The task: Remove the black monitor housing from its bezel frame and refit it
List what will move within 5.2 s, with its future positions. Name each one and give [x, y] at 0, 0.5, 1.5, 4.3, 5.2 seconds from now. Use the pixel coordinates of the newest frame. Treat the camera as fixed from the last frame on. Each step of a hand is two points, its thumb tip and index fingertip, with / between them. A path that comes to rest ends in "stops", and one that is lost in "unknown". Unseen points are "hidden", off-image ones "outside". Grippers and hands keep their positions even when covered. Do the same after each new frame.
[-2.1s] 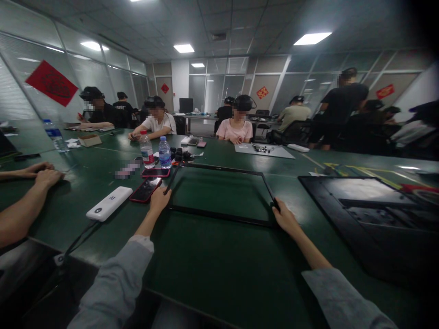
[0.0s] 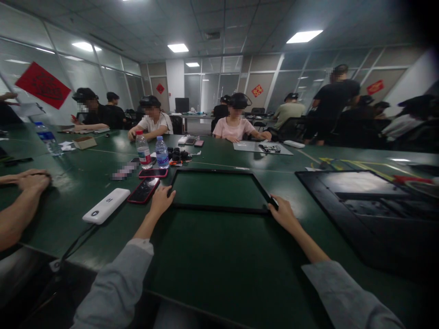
black rectangular bezel frame: [219, 189] [219, 187] [219, 187] [230, 160] [218, 174]
black monitor housing: [375, 210] [375, 210] [375, 210] [375, 210] [218, 176]
left hand: [174, 191]/[172, 186] [184, 199]/[180, 188] [187, 205]/[186, 198] [183, 187]/[180, 184] [193, 198]/[192, 193]
right hand: [270, 204]/[269, 195] [271, 203]/[270, 196] [270, 203]/[268, 195] [367, 193]/[379, 181] [272, 185]/[274, 180]

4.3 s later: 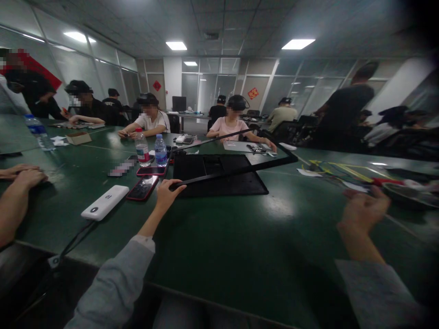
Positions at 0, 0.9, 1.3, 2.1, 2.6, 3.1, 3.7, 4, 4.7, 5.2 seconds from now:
black rectangular bezel frame: [230, 159] [217, 173] [217, 175] [213, 185] [214, 182] [214, 183] [214, 183] [216, 184] stops
black monitor housing: [218, 175] [217, 173] [218, 175] [213, 186] [214, 183] [214, 184] [214, 184] [216, 184] stops
left hand: [184, 184]/[181, 181] [193, 195]/[192, 191] [183, 186]/[174, 178] [164, 186]/[162, 182] stops
right hand: [353, 191]/[363, 180] [268, 184]/[269, 179] [263, 185]/[266, 181] [267, 198]/[265, 194] [267, 195]/[266, 191] [265, 196]/[265, 192] [265, 197]/[265, 190] [269, 197]/[268, 189] [271, 197]/[272, 191] [269, 195]/[271, 194]

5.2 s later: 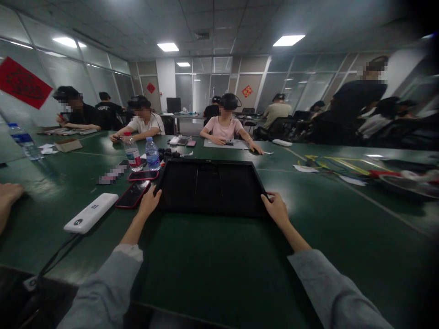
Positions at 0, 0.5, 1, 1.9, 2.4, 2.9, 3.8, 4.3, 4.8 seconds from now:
black rectangular bezel frame: [211, 187] [212, 191] [219, 197] hidden hidden [329, 170] [212, 189] stops
black monitor housing: [211, 188] [213, 192] [220, 198] hidden hidden [358, 207] stops
left hand: [160, 190]/[158, 185] [159, 190]/[156, 186] [165, 192]/[163, 188] [164, 190]/[166, 187] [165, 191]/[167, 189] [165, 191]/[167, 190] [157, 190]/[159, 190] stops

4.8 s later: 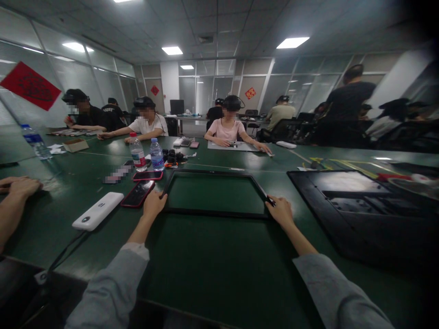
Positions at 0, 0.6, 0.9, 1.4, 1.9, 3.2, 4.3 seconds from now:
left hand: [166, 194]/[163, 193] [166, 195]/[163, 193] [166, 195]/[163, 192] [166, 195]/[163, 193] [166, 195]/[163, 192] [165, 194]/[164, 194] [177, 197]/[177, 192]

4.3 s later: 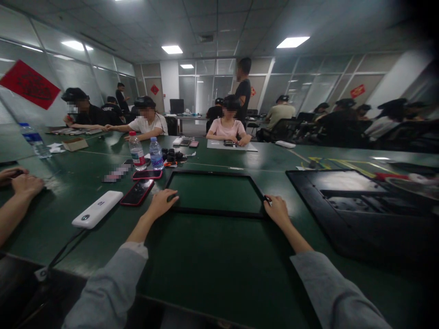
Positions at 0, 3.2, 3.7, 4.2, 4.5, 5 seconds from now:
black rectangular bezel frame: [214, 193] [231, 160] [227, 179] [224, 187] [224, 187] [217, 189]
black monitor housing: [361, 208] [361, 208] [361, 208] [224, 189] [224, 188] [217, 190]
left hand: [177, 196]/[177, 191] [176, 190]/[171, 188] [185, 200]/[179, 195] [185, 206]/[180, 200] [179, 193]/[175, 185] [167, 190]/[165, 187]
right hand: [266, 200]/[265, 196] [283, 195]/[284, 191] [278, 197]/[281, 190] [275, 202]/[275, 195] [275, 203]/[275, 196] [271, 205]/[271, 192]

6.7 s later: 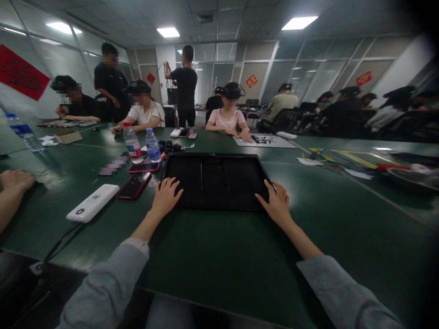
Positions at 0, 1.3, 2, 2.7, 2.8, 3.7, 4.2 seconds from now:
left hand: [181, 190]/[181, 182] [170, 186]/[163, 174] [175, 188]/[162, 174] [175, 187]/[163, 174] [177, 188]/[163, 174] [174, 187]/[163, 174] [170, 184]/[162, 174]
right hand: [258, 194]/[265, 181] [268, 194]/[271, 184] stops

